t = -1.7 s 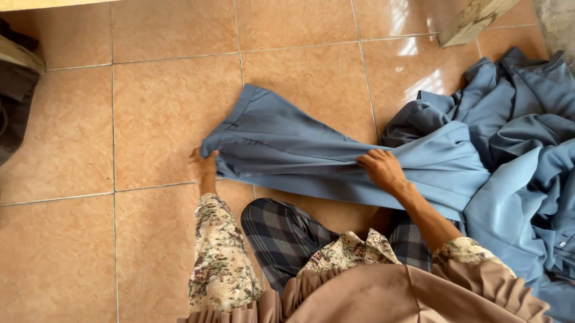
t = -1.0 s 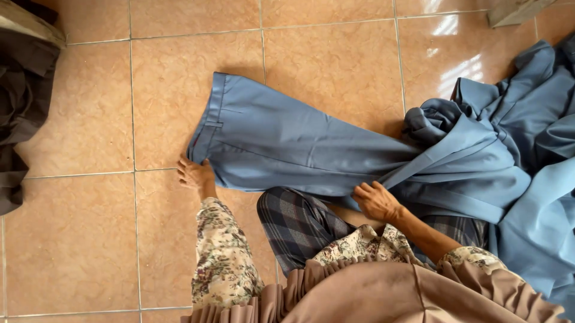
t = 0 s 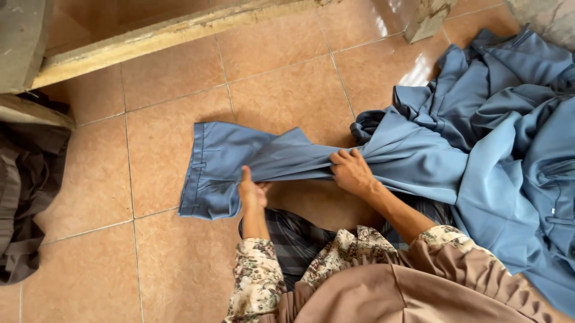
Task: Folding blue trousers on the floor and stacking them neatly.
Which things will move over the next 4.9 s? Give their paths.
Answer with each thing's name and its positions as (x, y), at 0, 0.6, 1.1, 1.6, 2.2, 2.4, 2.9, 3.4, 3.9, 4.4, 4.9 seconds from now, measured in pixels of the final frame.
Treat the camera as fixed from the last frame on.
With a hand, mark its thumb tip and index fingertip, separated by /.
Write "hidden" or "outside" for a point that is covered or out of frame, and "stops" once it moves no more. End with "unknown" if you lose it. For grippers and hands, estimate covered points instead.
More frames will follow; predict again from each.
blue trousers: (292, 161) (262, 175) (269, 169) (231, 178) (231, 181) (232, 179) (225, 177) (220, 178) (224, 180) (225, 184) (246, 170)
left hand: (240, 164)/(244, 174) (161, 188)/(171, 189) (211, 192)/(211, 203) (152, 222)/(160, 227) (263, 190)/(260, 183) (290, 185)/(292, 185) (216, 190)/(222, 186) (208, 210)/(207, 211) (218, 206)/(213, 212) (220, 217)/(202, 222) (264, 181)/(256, 172)
right hand: (335, 174)/(337, 170) (326, 197)/(320, 196) (343, 187)/(329, 169) (303, 190)/(297, 184) (326, 164)/(337, 158) (328, 162)/(335, 155) (303, 136)/(301, 126) (301, 169)/(304, 151) (313, 169)/(319, 151) (311, 169)/(323, 161) (331, 139)/(333, 116)

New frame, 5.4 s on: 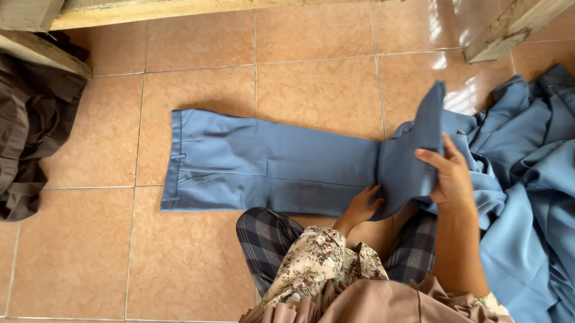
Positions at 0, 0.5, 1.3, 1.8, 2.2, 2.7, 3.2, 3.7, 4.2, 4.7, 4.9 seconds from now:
blue trousers: (301, 166) (280, 162) (298, 152) (316, 162) (311, 166) (314, 160) (314, 162) (313, 160) (279, 165) (306, 148) (310, 149)
left hand: (379, 199)/(377, 184) (282, 173)/(279, 177) (308, 188)/(304, 169) (365, 230)/(359, 213) (347, 232)/(348, 232) (262, 177)/(255, 178) (256, 185)/(252, 184) (270, 185)/(256, 182) (254, 173)/(253, 168) (331, 154)/(335, 165) (320, 189)/(320, 205)
right hand: (417, 154)/(425, 129) (339, 173)/(344, 160) (378, 156)/(383, 136) (318, 147)/(323, 133) (320, 187)/(328, 171) (326, 203)/(332, 180) (330, 203)/(336, 181) (322, 215)/(330, 181) (320, 209)/(307, 187) (335, 187)/(336, 180) (339, 189)/(338, 181)

